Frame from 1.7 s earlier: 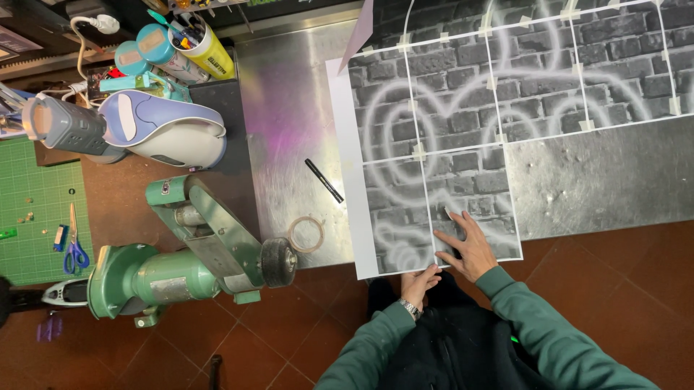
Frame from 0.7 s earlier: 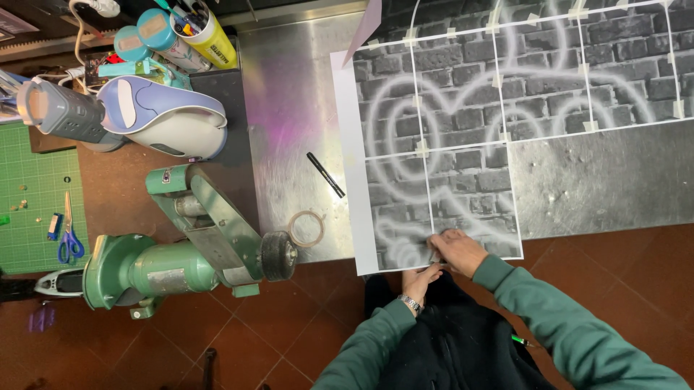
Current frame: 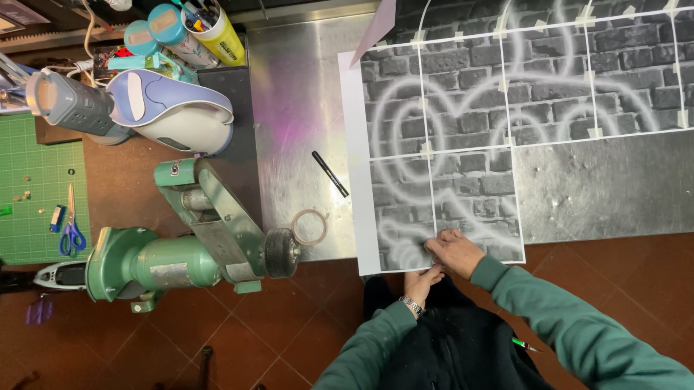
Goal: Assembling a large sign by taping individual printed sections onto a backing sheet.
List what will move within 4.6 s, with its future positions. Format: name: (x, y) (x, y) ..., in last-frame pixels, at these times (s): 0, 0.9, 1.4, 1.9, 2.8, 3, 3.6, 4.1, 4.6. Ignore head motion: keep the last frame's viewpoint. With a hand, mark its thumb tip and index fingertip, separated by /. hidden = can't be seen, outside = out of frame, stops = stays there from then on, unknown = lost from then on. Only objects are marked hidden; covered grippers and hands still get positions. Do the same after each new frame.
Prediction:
roll of masking tape: (309, 226) (309, 226) (309, 226) (309, 226) (309, 226) (309, 226) (355, 239) (368, 247) (367, 252)
left hand: (440, 266)/(439, 261) (438, 263)/(437, 260) (436, 263)/(436, 259) (437, 264)/(438, 261) (443, 289)/(447, 280) (392, 262)/(392, 254) (366, 253)/(365, 249) (385, 250)/(380, 237) (389, 251)/(389, 244)
right hand: (439, 262)/(431, 247) (435, 253)/(439, 233) (432, 252)/(439, 233) (434, 258)/(435, 232) (453, 224)/(455, 220) (459, 221)/(461, 216) (373, 243)/(369, 223) (393, 253)/(396, 248) (400, 245)/(400, 240)

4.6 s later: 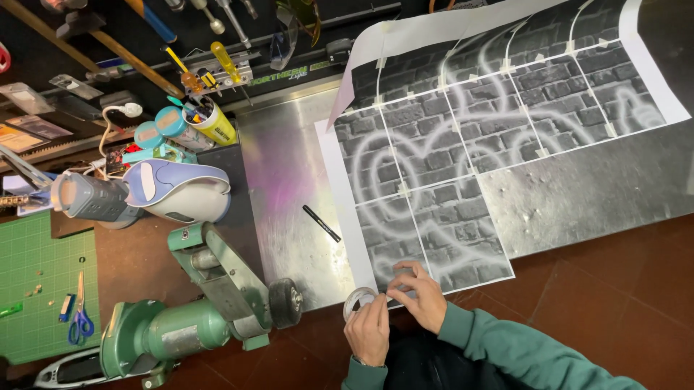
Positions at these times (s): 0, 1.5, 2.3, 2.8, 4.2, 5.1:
roll of masking tape: (361, 305) (318, 280) (320, 281) (321, 279) (390, 285) (466, 237)
left hand: (383, 301)/(381, 294) (338, 278)/(336, 269) (340, 279)/(338, 269) (339, 277)/(336, 266) (407, 296)/(411, 281) (479, 259)/(483, 243)
right hand: (391, 293)/(391, 289) (421, 248)/(425, 225) (418, 244)/(435, 226) (415, 245)/(427, 232) (409, 290)/(407, 273) (485, 225)/(481, 224)

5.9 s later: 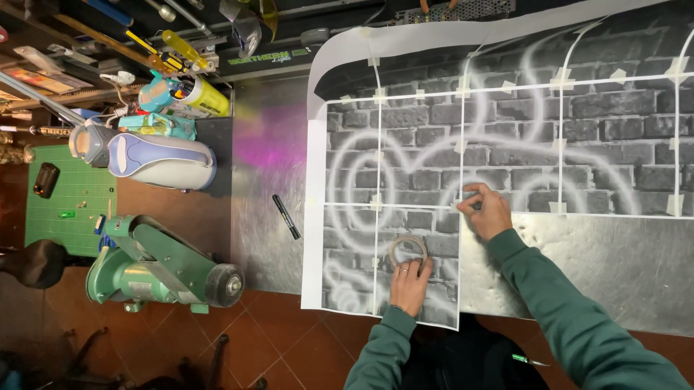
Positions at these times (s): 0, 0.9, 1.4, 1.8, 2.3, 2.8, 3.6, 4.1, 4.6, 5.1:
roll of masking tape: (408, 251) (409, 253) (409, 254) (408, 251) (295, 276) (503, 301) (653, 360) (526, 368) outside (397, 388)
left hand: (421, 275)/(429, 258) (421, 274)/(430, 257) (420, 275)/(430, 258) (422, 273)/(430, 258) (311, 272)/(309, 258) (493, 321)/(501, 307) outside outside/(583, 382) outside (413, 389)/(411, 384)
right hand: (459, 207)/(466, 189) (455, 202)/(483, 177) (463, 201)/(475, 181) (489, 198)/(489, 181) (635, 370)/(640, 357) (657, 360)/(662, 342) outside/(693, 341) (543, 276)/(536, 258) (406, 204)/(407, 201) (404, 207)/(404, 202)

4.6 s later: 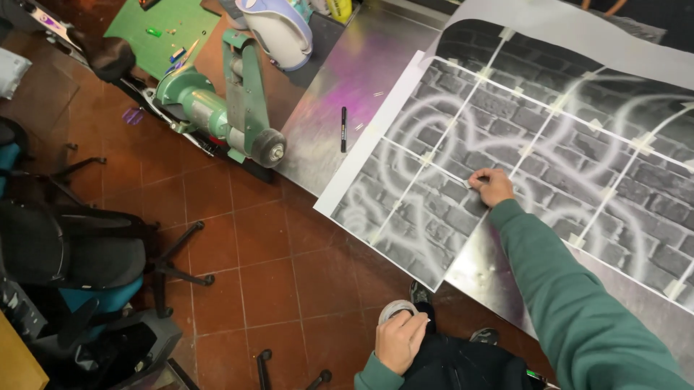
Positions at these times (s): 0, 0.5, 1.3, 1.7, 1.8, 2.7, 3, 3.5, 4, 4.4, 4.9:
roll of masking tape: (398, 317) (384, 302) (381, 303) (429, 302) (488, 311) outside outside outside outside hidden hidden
printed brick sheet with smile design: outside outside outside outside outside outside outside outside outside outside (537, 288)
left hand: (427, 323)/(425, 317) (406, 300)/(405, 296) (404, 303)/(403, 297) (450, 311)/(453, 302) (502, 323)/(508, 314) outside outside outside outside (631, 335)/(629, 329) (490, 281)/(486, 275)
right hand: (471, 182)/(473, 180) (467, 184)/(470, 180) (462, 172)/(483, 167) (473, 228)/(463, 214) (505, 320)/(489, 285) outside outside outside outside outside (549, 336)/(556, 338)

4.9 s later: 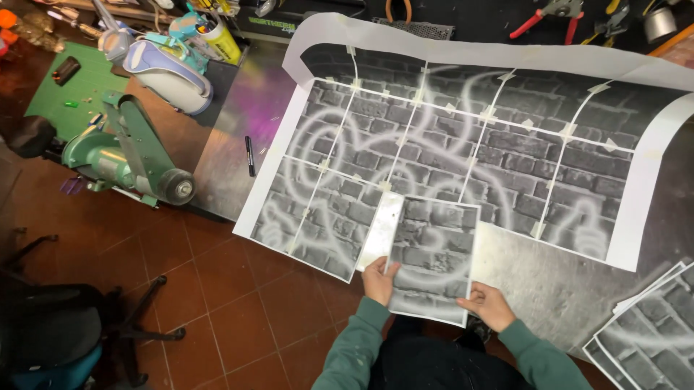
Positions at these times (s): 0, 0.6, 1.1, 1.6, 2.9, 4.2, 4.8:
printed brick sheet with smile design: (432, 260) (403, 249) (406, 247) (406, 249) (409, 251) (415, 244) (415, 244)
left hand: (399, 264)/(396, 260) (373, 243)/(369, 244) (377, 241)/(372, 242) (377, 240)/(372, 242) (371, 247)/(364, 242) (411, 259)/(409, 260) (615, 334)/(611, 329)
right hand: (462, 300)/(470, 300) (426, 293)/(434, 295) (446, 271)/(454, 273) (448, 266)/(453, 268) (448, 260)/(457, 266) (588, 346)/(589, 346) outside

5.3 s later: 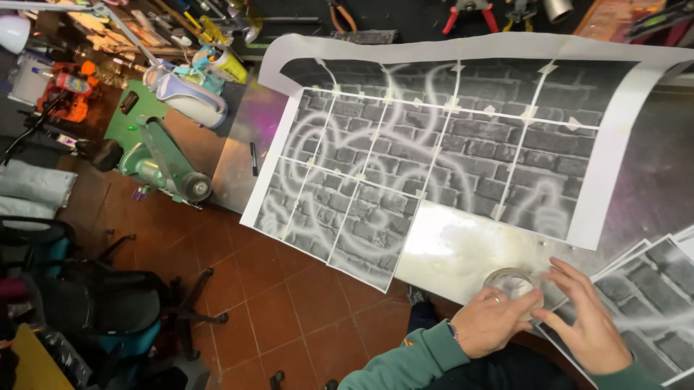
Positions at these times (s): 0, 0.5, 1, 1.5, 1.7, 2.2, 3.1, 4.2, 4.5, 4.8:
roll of masking tape: (511, 290) (431, 291) (355, 265) (367, 262) (387, 261) (448, 260) (459, 258) stops
strip of masking tape: hidden hidden (397, 273) (396, 276) (460, 280) (476, 269) (476, 248) (366, 182) stops
left hand: (530, 330)/(537, 294) (440, 316)/(444, 284) (377, 274)/(378, 258) (386, 278)/(390, 272) (402, 285)/(411, 275) (456, 285)/(466, 253) (423, 269)/(424, 265) (385, 239)/(362, 196) stops
right hand: (538, 311)/(543, 278) (473, 288)/(474, 275) (421, 281)/(425, 274) (405, 280)/(410, 274) (455, 278)/(456, 275) (482, 273)/(498, 234) (459, 250)/(460, 248) (371, 184)/(379, 169) (369, 183)/(378, 171) (363, 185)/(376, 163)

